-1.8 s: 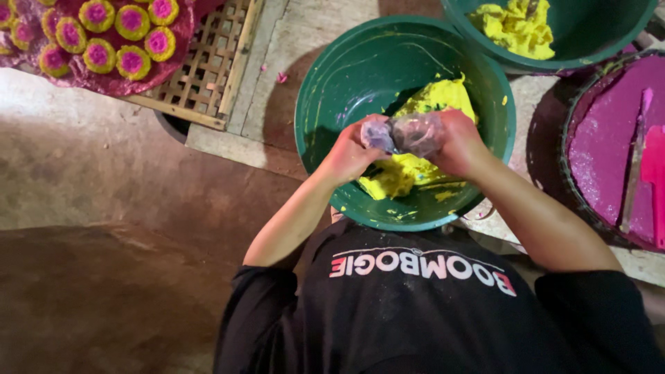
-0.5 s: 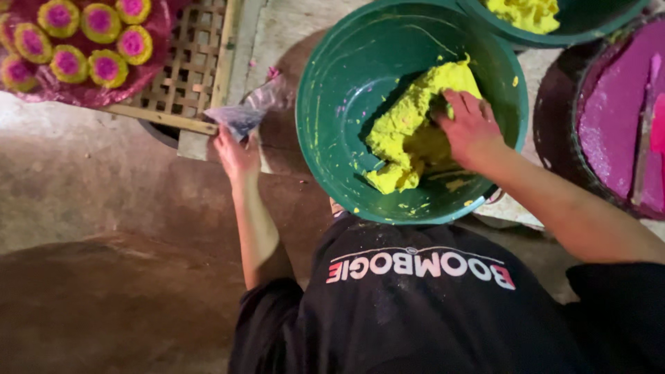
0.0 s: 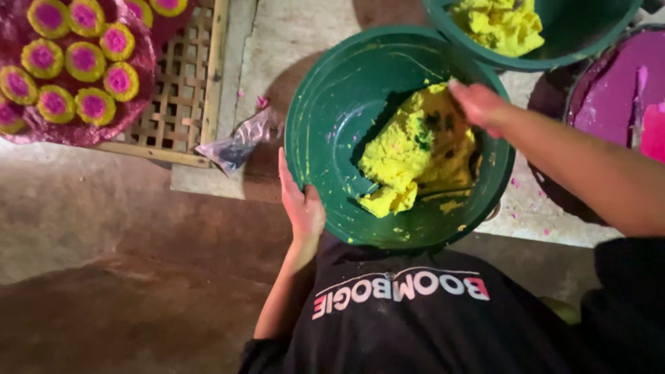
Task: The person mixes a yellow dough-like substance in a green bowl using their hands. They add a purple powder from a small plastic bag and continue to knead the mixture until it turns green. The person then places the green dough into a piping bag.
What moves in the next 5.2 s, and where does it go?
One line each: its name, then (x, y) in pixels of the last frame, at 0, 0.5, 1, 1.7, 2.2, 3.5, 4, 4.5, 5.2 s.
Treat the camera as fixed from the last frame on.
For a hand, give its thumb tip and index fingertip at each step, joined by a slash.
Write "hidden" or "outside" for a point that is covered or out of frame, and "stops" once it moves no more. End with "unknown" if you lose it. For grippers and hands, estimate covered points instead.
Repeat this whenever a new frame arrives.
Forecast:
green plastic bowl: (400, 137) (377, 126) (369, 111) (367, 113) (378, 120) (376, 114) (375, 126) (383, 125) (377, 120)
yellow-green dough lump: (418, 148) (381, 166) (367, 147) (370, 166) (375, 163) (373, 157) (378, 164) (388, 164) (393, 160)
left hand: (308, 182)/(280, 146) (279, 137)/(267, 97) (285, 151)/(259, 118) (282, 149)/(263, 113) (286, 143)/(271, 105) (286, 145)/(271, 106) (286, 147)/(271, 109) stops
right hand: (448, 86)/(444, 98) (409, 199)/(404, 181) (377, 200)/(374, 175) (393, 198)/(384, 184) (389, 179)/(386, 169) (339, 150)/(325, 122) (379, 183)/(373, 175) (372, 110)/(368, 106) (392, 187)/(377, 154)

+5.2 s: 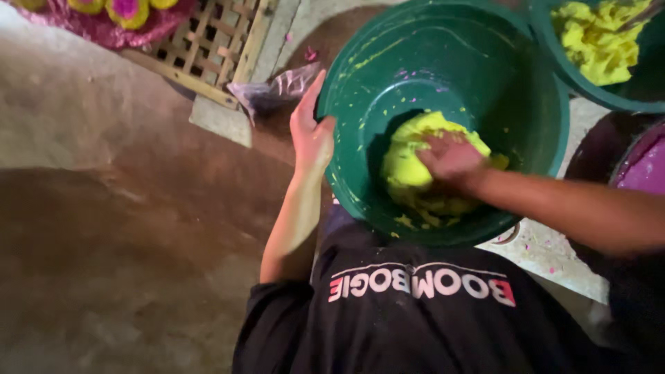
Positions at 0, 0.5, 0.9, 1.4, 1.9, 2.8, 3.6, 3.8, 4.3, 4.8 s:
green plastic bowl: (443, 122) (446, 128) (445, 127) (448, 131) (451, 134) (459, 142) (442, 115) (451, 114) (449, 111) (455, 116)
yellow-green dough lump: (434, 162) (438, 163) (420, 148) (422, 170) (444, 168) (427, 168) (402, 151) (424, 169) (412, 145) (412, 151)
left hand: (329, 119)/(324, 74) (330, 123)/(324, 76) (329, 118)/(325, 71) (329, 122)/(326, 74) (334, 133)/(329, 86) (341, 106)/(350, 62) (328, 135)/(313, 85) (334, 131)/(318, 84) (337, 132)/(324, 86) (344, 134)/(329, 88)
right hand: (424, 190)/(419, 151) (450, 205)/(428, 185) (411, 182)/(409, 172) (380, 131)/(381, 134) (443, 207)/(453, 148) (401, 185)/(393, 179) (375, 120)/(373, 119) (431, 194)/(424, 179) (411, 175)/(407, 157) (438, 98)/(427, 99)

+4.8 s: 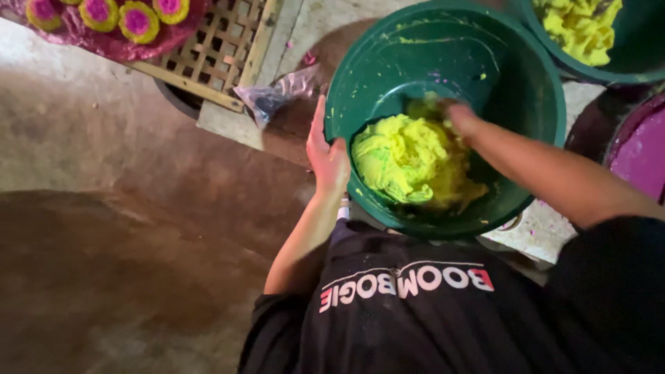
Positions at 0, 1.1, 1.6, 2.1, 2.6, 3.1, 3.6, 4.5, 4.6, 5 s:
green plastic bowl: (445, 118) (448, 129) (441, 130) (443, 121) (448, 118) (452, 130) (451, 146) (455, 137) stops
yellow-green dough lump: (410, 159) (416, 165) (409, 161) (410, 160) (441, 166) (427, 157) (429, 164) (432, 172) (437, 175) (438, 175)
left hand: (341, 143)/(324, 100) (338, 149)/(322, 105) (337, 149)/(320, 108) (336, 143)/(318, 102) (403, 156)/(392, 108) (402, 162)/(383, 116) (400, 166)/(415, 149) (397, 171)/(376, 131) (399, 169)/(378, 128) (414, 191)/(402, 148)
right hand: (431, 106)/(421, 108) (407, 168)/(389, 135) (386, 178)/(383, 162) (398, 101)/(393, 100) (464, 201)/(456, 162) (382, 154)/(380, 126) (415, 194)/(414, 189) (374, 174)/(368, 160) (402, 211)/(389, 189) (405, 195)/(401, 183)

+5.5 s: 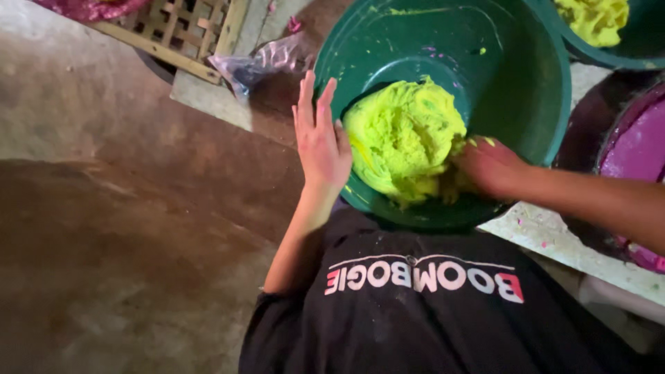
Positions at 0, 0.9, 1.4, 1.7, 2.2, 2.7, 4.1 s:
green plastic bowl: (441, 104) (450, 99) (448, 95) (448, 107) (453, 107) (457, 112) (451, 110)
yellow-green dough lump: (405, 140) (407, 130) (431, 147) (408, 142) (410, 144) (439, 150) (417, 137)
left hand: (332, 124)/(329, 79) (322, 120)/(312, 60) (322, 122)/(316, 61) (324, 118)/(318, 65) (324, 119)/(318, 66) (327, 117)/(328, 65) (325, 118)/(321, 68)
right hand: (456, 189)/(441, 173) (413, 64)/(406, 70) (453, 176)/(443, 162) (385, 139)/(387, 135) (425, 95)/(425, 79) (435, 189)/(439, 174) (457, 164)/(446, 144)

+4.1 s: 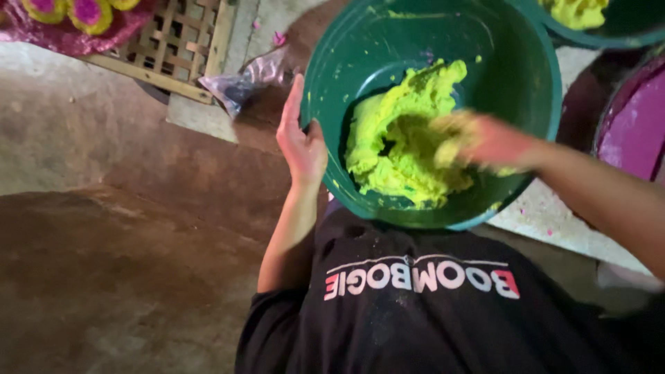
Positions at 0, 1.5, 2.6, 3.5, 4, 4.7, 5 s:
green plastic bowl: (431, 107) (430, 103) (444, 105) (448, 101) (445, 96) (455, 104) (467, 123)
yellow-green dough lump: (405, 135) (410, 149) (411, 135) (413, 142) (401, 142) (406, 139) (413, 150)
left hand: (310, 125)/(300, 78) (315, 119)/(305, 76) (316, 121)/(309, 77) (324, 117)/(314, 72) (322, 108)/(313, 65) (322, 118)/(312, 75) (324, 117)/(313, 68)
right hand: (447, 158)/(435, 139) (446, 98)/(439, 92) (399, 139)/(392, 98) (478, 131)/(468, 120) (369, 126)/(364, 118) (394, 154)/(389, 145) (444, 194)/(434, 168)

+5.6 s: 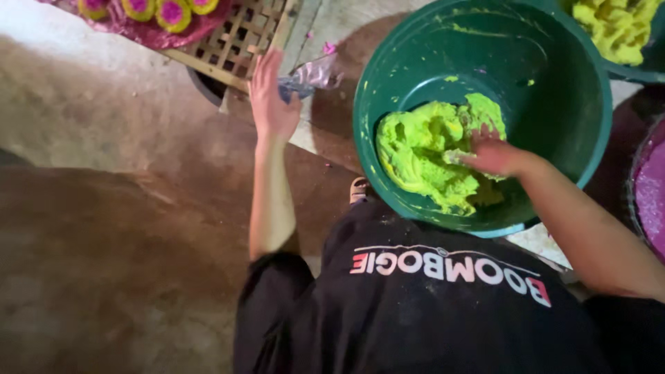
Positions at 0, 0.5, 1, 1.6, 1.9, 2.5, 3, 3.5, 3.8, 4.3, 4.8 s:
yellow-green dough lump: (439, 152) (438, 157) (442, 179) stops
small plastic bag of dark powder: (306, 78) (311, 84) (341, 92) (409, 122) (435, 124) (449, 103) (441, 106) (425, 107) (424, 129) (422, 130) (406, 119)
left hand: (293, 93)/(279, 51) (295, 95)/(295, 75) (328, 101)/(324, 73) (399, 146)/(397, 102) (396, 138)/(405, 105) (412, 103)/(416, 74) (404, 106)/(414, 74) (388, 121)/(393, 89) (399, 158)/(409, 129) (400, 148)/(415, 128) (398, 136)/(398, 109)
right hand: (455, 159)/(476, 128) (510, 99)/(493, 87) (432, 131)/(427, 107) (432, 134)/(420, 110) (474, 129)/(455, 110) (482, 124)/(471, 111) (475, 130)/(464, 110) (464, 131)/(460, 112) (469, 136)/(454, 117) (454, 140)/(438, 128) (430, 132)/(423, 108)

